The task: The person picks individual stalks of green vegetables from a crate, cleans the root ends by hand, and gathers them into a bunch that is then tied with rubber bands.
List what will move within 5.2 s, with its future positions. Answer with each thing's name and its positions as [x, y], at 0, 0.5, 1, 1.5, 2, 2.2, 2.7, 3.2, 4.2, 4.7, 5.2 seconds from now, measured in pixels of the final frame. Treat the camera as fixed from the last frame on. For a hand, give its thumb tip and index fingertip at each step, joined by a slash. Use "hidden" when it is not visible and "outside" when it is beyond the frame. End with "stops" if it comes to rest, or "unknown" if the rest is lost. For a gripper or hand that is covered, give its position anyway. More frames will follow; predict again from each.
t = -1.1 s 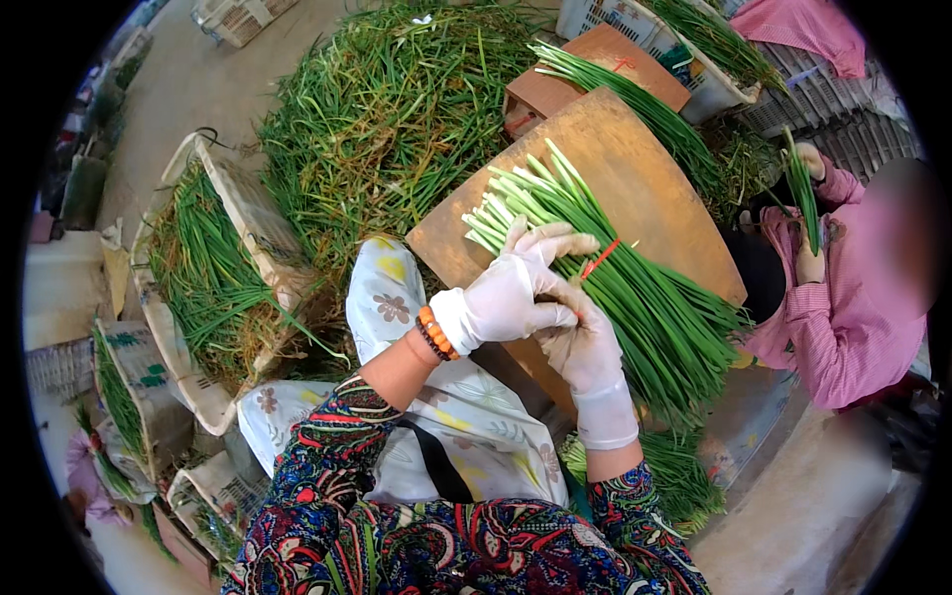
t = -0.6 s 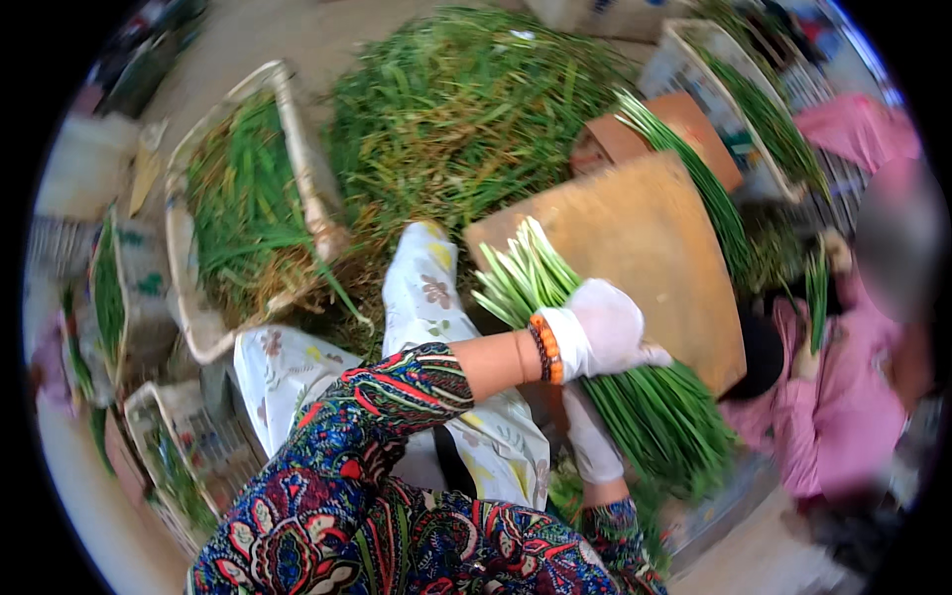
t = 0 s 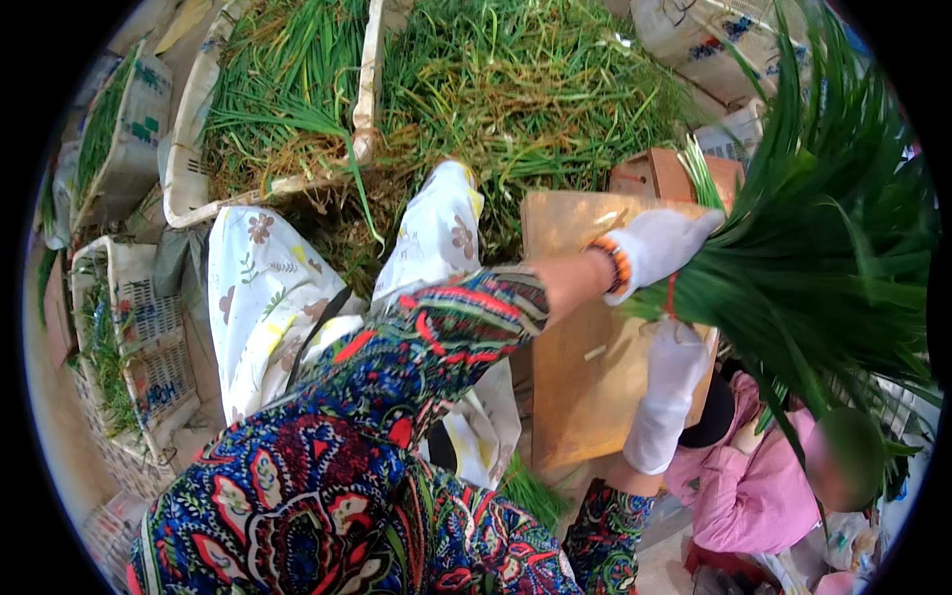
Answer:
bunch of green chives tied with a red band: [729, 271] [670, 322] [669, 319] [674, 334] [675, 316] [668, 316] [673, 329] [652, 345] [657, 289] [640, 298] [645, 315]
left hand: [708, 243]/[715, 224] [588, 153]/[599, 173] [607, 330]/[672, 270] [624, 338]/[663, 276] [637, 324]/[681, 267] [637, 309]/[663, 266] [643, 319]/[682, 285] [623, 349]/[665, 295] [598, 310]/[604, 245] [570, 365]/[598, 274] [605, 339]/[593, 262]
right hand: [669, 322]/[665, 324] [647, 343]/[632, 351] [669, 331]/[655, 328] [682, 295]/[708, 283] [697, 330]/[682, 329] [694, 323]/[671, 333] [661, 359]/[648, 363] [609, 380]/[588, 384] [491, 425]/[487, 404] [626, 334]/[616, 312] [612, 339]/[629, 318]

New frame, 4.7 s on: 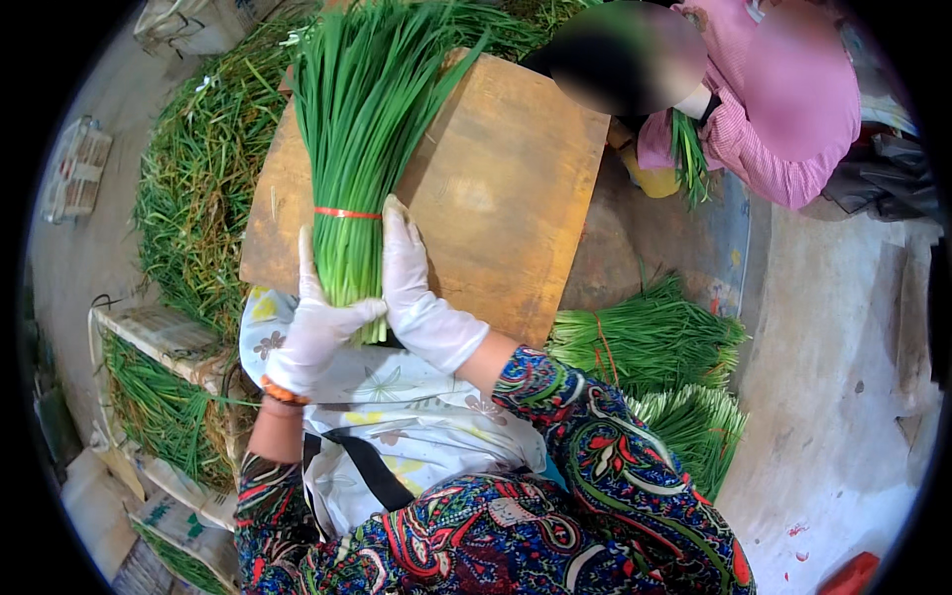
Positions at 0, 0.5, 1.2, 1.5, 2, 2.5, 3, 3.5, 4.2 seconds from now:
bunch of green chives tied with a red band: [354, 178] [354, 191] [160, 401] [186, 545] outside outside [671, 573] [693, 469] [604, 539]
left hand: [380, 304]/[312, 229] [337, 272]/[296, 235] [176, 439]/[174, 385] [205, 564]/[186, 534] outside outside [676, 588]/[681, 572] [702, 487]/[704, 464] [608, 538]/[630, 529]
right hand: [399, 202]/[383, 198] [354, 253]/[369, 201] [242, 456]/[194, 372] [249, 540]/[187, 494] outside/[280, 585] outside [280, 544]/[280, 536] [258, 552]/[260, 549] [224, 525]/[230, 518]

